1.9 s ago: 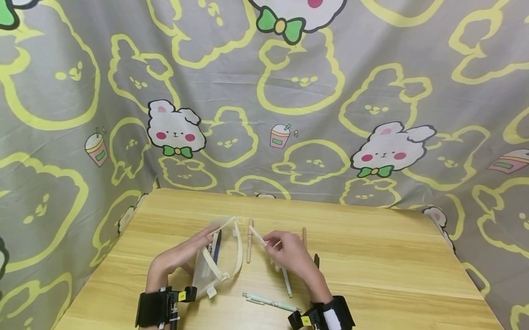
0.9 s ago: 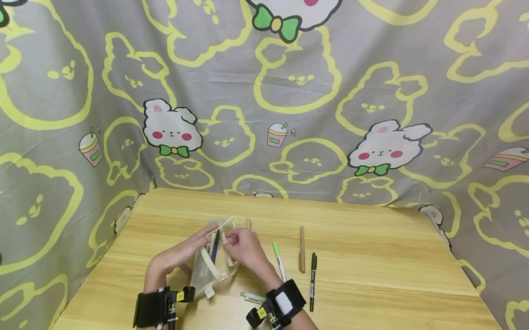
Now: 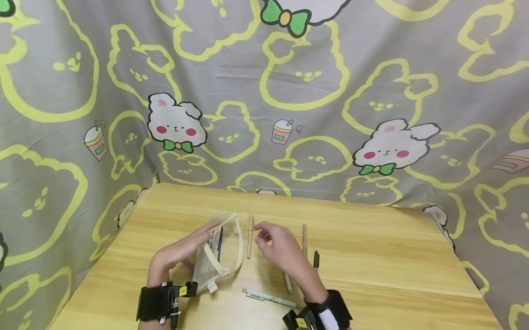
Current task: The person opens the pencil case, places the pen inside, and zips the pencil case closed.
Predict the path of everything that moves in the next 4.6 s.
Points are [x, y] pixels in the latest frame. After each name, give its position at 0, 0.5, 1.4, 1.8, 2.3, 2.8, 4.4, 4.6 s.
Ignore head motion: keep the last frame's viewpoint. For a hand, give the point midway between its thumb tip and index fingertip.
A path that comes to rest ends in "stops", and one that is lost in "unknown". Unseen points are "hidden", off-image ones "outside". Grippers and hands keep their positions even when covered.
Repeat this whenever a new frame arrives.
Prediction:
black marker: [317, 264] [317, 264] [315, 278] [315, 280] [325, 277] [325, 262] hidden hidden
right hand: [259, 235] [303, 234] [322, 259] [323, 262] [326, 259] [319, 241] unknown

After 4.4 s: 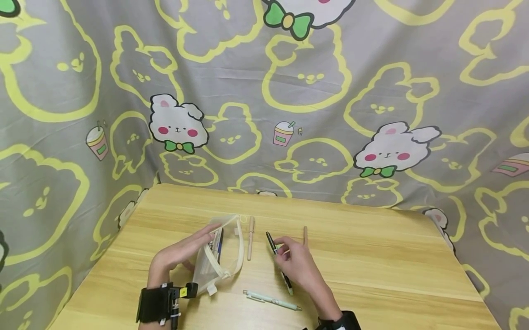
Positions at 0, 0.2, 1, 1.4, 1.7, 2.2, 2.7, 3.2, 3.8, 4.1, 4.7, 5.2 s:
black marker: hidden hidden [235, 249] [223, 250] hidden hidden hidden hidden hidden hidden hidden hidden
brown pen: [306, 238] [306, 238] [306, 238] [306, 238] [306, 238] [306, 238] [307, 239] [309, 239] [309, 241] [308, 242] [299, 240] [285, 242]

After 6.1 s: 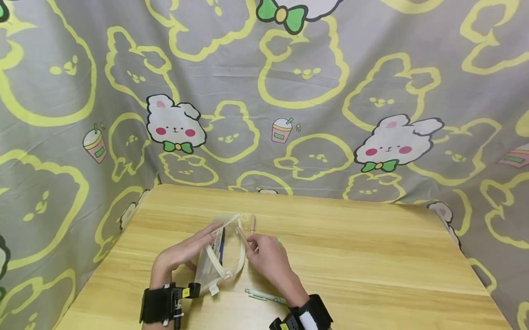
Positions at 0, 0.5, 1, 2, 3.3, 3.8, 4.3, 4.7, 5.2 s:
brown pen: [247, 246] [234, 249] [226, 252] stops
white highlighter with green cap: [288, 270] [288, 270] [288, 270] [288, 270] [293, 264] [290, 255] [283, 249] [276, 251] [263, 255]
right hand: [254, 246] [238, 239] [247, 237] [291, 242] [291, 257] [289, 244] [281, 241] [275, 244] [266, 249]

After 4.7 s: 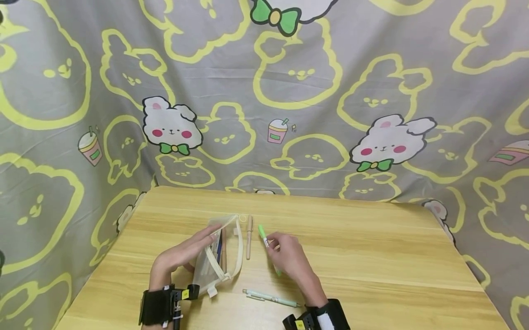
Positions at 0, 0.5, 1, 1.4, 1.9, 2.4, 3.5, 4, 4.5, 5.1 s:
white highlighter with green cap: [270, 250] [257, 254] [247, 249] [231, 250] [219, 251] stops
mint green click pen: [271, 299] [271, 299] [271, 299] [271, 299] [271, 299] [271, 299] [264, 296] [263, 292] [268, 272] [273, 251]
right hand: [272, 244] [263, 249] [249, 245] [233, 244] [234, 244] [258, 261] [276, 294] [277, 295] [276, 278] [277, 252]

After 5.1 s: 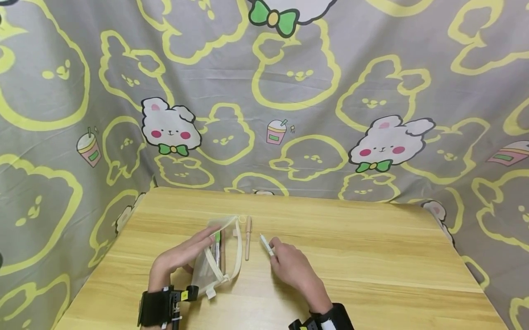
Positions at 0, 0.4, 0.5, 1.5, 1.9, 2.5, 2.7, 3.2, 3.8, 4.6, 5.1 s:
mint green click pen: [271, 253] [270, 252] [270, 252] [232, 245] [219, 252] hidden hidden hidden hidden hidden hidden
beige pen: [248, 238] [248, 238] [248, 238] [248, 238] [248, 238] [248, 238] [248, 238] [240, 235] [246, 236] [257, 236] [263, 237]
right hand: [276, 253] [275, 252] [275, 253] [239, 245] [225, 244] [248, 225] [254, 222] [254, 231] [259, 238] [270, 235] [274, 238]

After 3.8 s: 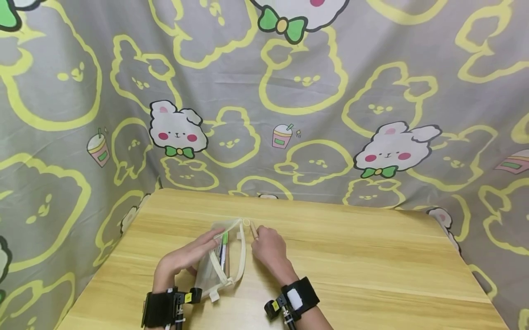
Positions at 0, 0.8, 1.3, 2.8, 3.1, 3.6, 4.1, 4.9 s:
beige pen: [255, 238] [269, 239] [274, 240] [235, 255] [224, 258] hidden hidden hidden
left hand: [227, 234] [226, 234] [227, 234] [227, 235] [227, 235] [230, 235] [235, 237] [229, 222]
right hand: [263, 241] [274, 238] [278, 242] [238, 247] [228, 249] [247, 238] [263, 232] [255, 222]

